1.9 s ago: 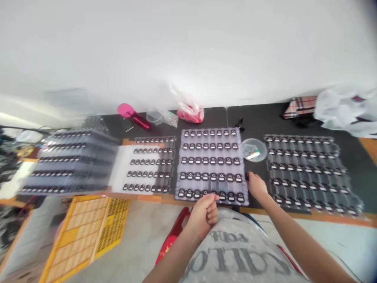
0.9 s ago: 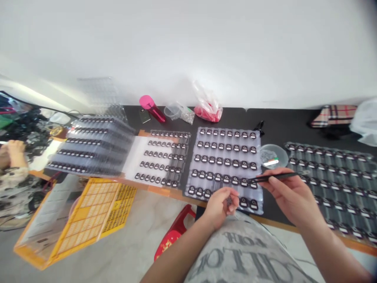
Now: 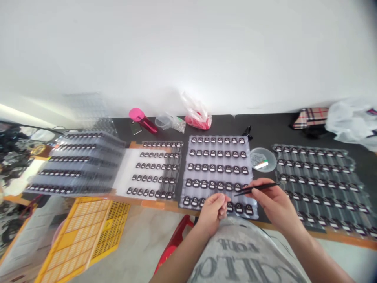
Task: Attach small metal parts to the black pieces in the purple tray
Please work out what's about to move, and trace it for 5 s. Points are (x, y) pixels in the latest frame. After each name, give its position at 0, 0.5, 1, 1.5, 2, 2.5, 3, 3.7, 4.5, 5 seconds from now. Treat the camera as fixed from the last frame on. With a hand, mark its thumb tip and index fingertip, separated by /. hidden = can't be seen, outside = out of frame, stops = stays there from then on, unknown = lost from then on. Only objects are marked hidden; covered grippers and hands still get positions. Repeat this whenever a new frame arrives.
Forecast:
black tweezers: (257, 188) (254, 188) (260, 195) (263, 199) (243, 198) (269, 201) (272, 210) (280, 216) (280, 212) (281, 216)
left hand: (224, 195)/(229, 201) (224, 195)/(223, 197) (218, 181)/(222, 187) (221, 182)/(225, 188) (226, 188)/(227, 191) (231, 199)/(231, 200) (237, 209)/(237, 212) (243, 212)/(242, 213) (243, 207)/(243, 209) (245, 206)/(244, 210)
right hand: (254, 191)/(256, 185) (251, 192)/(253, 185) (248, 199)/(250, 193) (248, 202)/(247, 200) (252, 209)/(247, 208) (260, 207)/(262, 202) (266, 214)/(266, 211) (273, 220)/(274, 219) (274, 217)/(276, 214) (276, 220)/(278, 217)

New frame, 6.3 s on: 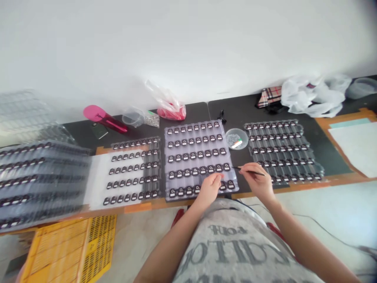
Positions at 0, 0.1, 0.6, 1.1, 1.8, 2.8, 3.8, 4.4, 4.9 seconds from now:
black tweezers: (248, 171) (246, 171) (245, 169) (242, 170) (243, 170) (250, 177) (243, 174) (233, 174) (228, 173)
left hand: (223, 176)/(225, 177) (226, 175)/(228, 175) (227, 173)/(228, 169) (227, 173)/(228, 170) (228, 174)/(229, 169) (212, 164)/(229, 170) (216, 173)/(220, 172) stops
right hand: (244, 172)/(242, 172) (242, 171)/(240, 171) (240, 170)/(237, 170) (239, 171)/(235, 171) (240, 171)/(236, 170) (242, 181)/(242, 178) (240, 176)/(238, 176) (230, 174)/(225, 174) (229, 177)/(222, 176)

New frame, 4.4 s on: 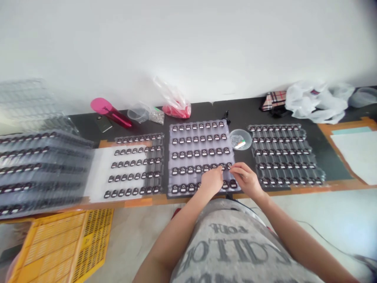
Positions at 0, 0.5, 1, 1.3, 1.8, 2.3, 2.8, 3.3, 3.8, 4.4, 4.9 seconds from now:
black tweezers: (237, 172) (232, 171) (228, 170) (229, 170) (232, 171) (232, 172) (232, 172) (234, 171) (234, 171) (238, 169) (238, 168)

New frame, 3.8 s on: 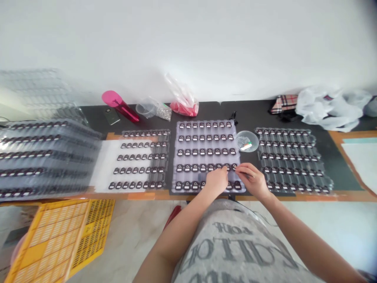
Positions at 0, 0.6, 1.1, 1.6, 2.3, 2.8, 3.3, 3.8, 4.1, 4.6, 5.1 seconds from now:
black tweezers: (240, 172) (244, 170) (244, 170) (245, 171) (248, 170) (255, 169) (250, 181) (245, 179) (247, 177) (247, 173) (248, 172)
left hand: (226, 173)/(227, 169) (226, 173)/(227, 168) (226, 173)/(227, 168) (227, 173)/(228, 168) (227, 173)/(228, 166) (225, 167)/(228, 168) (214, 163)/(227, 167) (216, 163)/(229, 168) (217, 162)/(229, 168) (222, 167)/(225, 170) (223, 168)/(223, 170)
right hand: (240, 173)/(235, 172) (241, 170)/(239, 170) (241, 170)/(239, 170) (242, 172)/(240, 171) (243, 171)/(241, 170) (247, 170)/(247, 168) (243, 183)/(240, 181) (239, 181)/(237, 180) (240, 179)/(238, 178) (242, 176)/(242, 174) (242, 174)/(243, 172)

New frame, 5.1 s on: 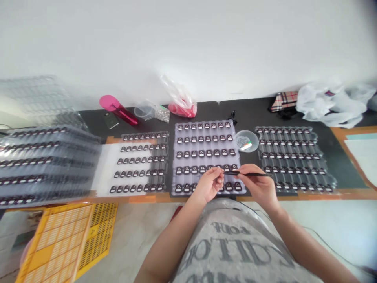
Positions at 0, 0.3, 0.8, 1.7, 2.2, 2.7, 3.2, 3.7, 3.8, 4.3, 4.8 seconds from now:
black tweezers: (247, 175) (251, 178) (248, 179) (234, 176) (231, 176) (231, 176) (236, 175) (248, 172) (249, 172) (251, 171) (252, 170)
left hand: (221, 170)/(222, 172) (220, 169)/(221, 171) (220, 170)/(223, 171) (220, 174)/(221, 170) (221, 174)/(221, 169) (220, 174)/(221, 169) (218, 171)/(221, 170) (221, 175)/(220, 167) (221, 176)/(220, 167) (219, 179)/(220, 167) (218, 171)/(221, 171)
right hand: (241, 177)/(241, 174) (241, 180)/(241, 177) (240, 181)/(238, 180) (232, 178)/(226, 176) (231, 178)/(224, 177) (230, 178)/(223, 177) (234, 177)/(231, 175) (239, 173)/(240, 170) (240, 173)/(241, 170) (243, 172)/(243, 169) (244, 172)/(246, 169)

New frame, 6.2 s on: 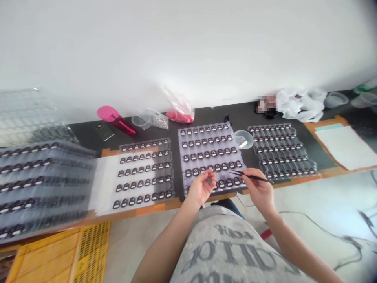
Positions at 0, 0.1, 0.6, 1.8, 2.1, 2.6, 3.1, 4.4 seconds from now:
black tweezers: (250, 176) (250, 174) (247, 178) (240, 182) (244, 182) (244, 186) (249, 190) (247, 185)
left hand: (210, 174)/(212, 171) (211, 175)/(212, 170) (212, 170)/(214, 164) (210, 170)/(214, 167) (215, 172)/(218, 175) (219, 177)/(220, 179) stops
right hand: (245, 178)/(245, 174) (245, 176)/(246, 173) (239, 180)/(238, 177) (234, 185)/(232, 185) (237, 184)/(235, 182) (239, 188)/(236, 188) (241, 192)/(238, 190) (239, 187)/(235, 186)

